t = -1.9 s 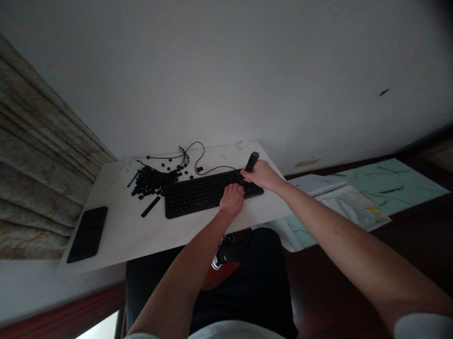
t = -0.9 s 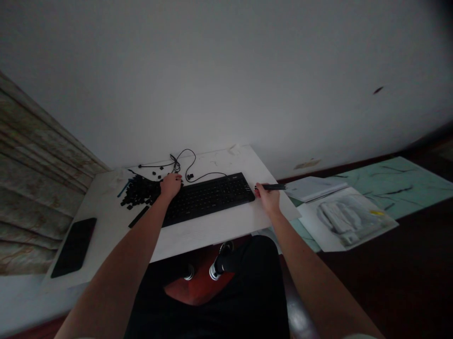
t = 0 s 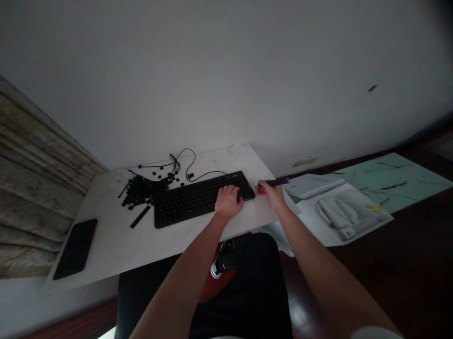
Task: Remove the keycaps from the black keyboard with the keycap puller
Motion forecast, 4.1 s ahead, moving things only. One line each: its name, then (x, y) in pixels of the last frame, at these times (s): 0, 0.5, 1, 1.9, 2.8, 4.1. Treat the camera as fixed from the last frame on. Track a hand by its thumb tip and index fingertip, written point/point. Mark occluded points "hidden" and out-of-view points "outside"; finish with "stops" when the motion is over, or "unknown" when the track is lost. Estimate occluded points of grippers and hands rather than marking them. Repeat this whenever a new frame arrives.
black-handled keycap puller: (273, 183) (252, 182) (251, 180) (249, 176) (251, 176) (248, 182)
right hand: (257, 181)/(259, 184) (242, 190)/(246, 191) (241, 191)/(243, 188) stops

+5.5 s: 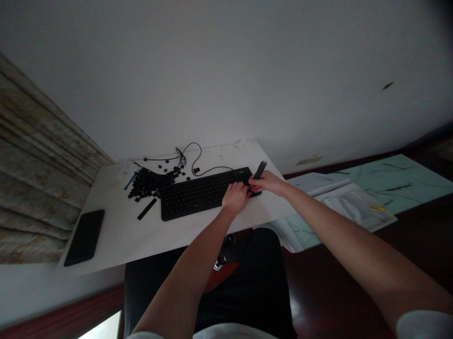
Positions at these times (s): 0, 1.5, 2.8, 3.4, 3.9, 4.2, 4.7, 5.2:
black-handled keycap puller: (258, 173) (254, 173) (253, 173) (248, 162) (258, 172) stops
right hand: (246, 184)/(249, 183) (245, 183)/(247, 183) (245, 184)/(246, 184) (242, 176)/(246, 174) (247, 181)/(250, 183) (246, 184)/(248, 184) (250, 183)/(249, 187) (249, 181)/(250, 186)

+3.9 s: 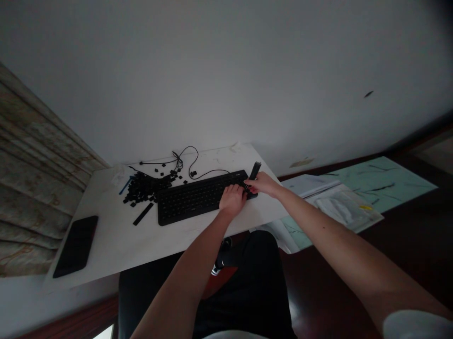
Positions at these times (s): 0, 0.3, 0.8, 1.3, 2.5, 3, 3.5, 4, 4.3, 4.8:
black-handled keycap puller: (253, 174) (253, 177) (254, 179) (253, 177) (266, 178) (254, 181) (276, 177) (272, 177) (266, 178) (264, 177)
left hand: (246, 195)/(243, 193) (246, 196)/(244, 193) (246, 195)/(243, 193) (245, 193)/(244, 191) (182, 174)/(182, 170) (237, 196)/(240, 194) (242, 198)/(245, 196) stops
right hand: (243, 184)/(246, 185) (243, 186)/(244, 186) (246, 186)/(245, 189) (245, 183)/(246, 188) (255, 181)/(260, 187) (245, 191)/(250, 192) (268, 176)/(265, 185) (261, 177)/(261, 182) (256, 180)/(256, 183) (253, 180)/(255, 183)

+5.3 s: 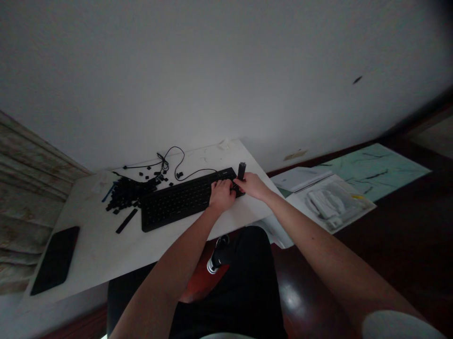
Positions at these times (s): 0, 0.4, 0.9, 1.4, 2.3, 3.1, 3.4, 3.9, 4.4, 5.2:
black-handled keycap puller: (241, 174) (243, 176) (243, 178) (242, 179) hidden (244, 173) (238, 173) (232, 183) stops
left hand: (234, 191)/(233, 189) (238, 192)/(236, 191) (239, 192)/(236, 190) (238, 191)/(235, 188) (181, 174)/(180, 176) (134, 209)/(137, 203) (65, 273)/(41, 271) (69, 276)/(34, 279) (66, 279)/(31, 281) (65, 279)/(35, 280)

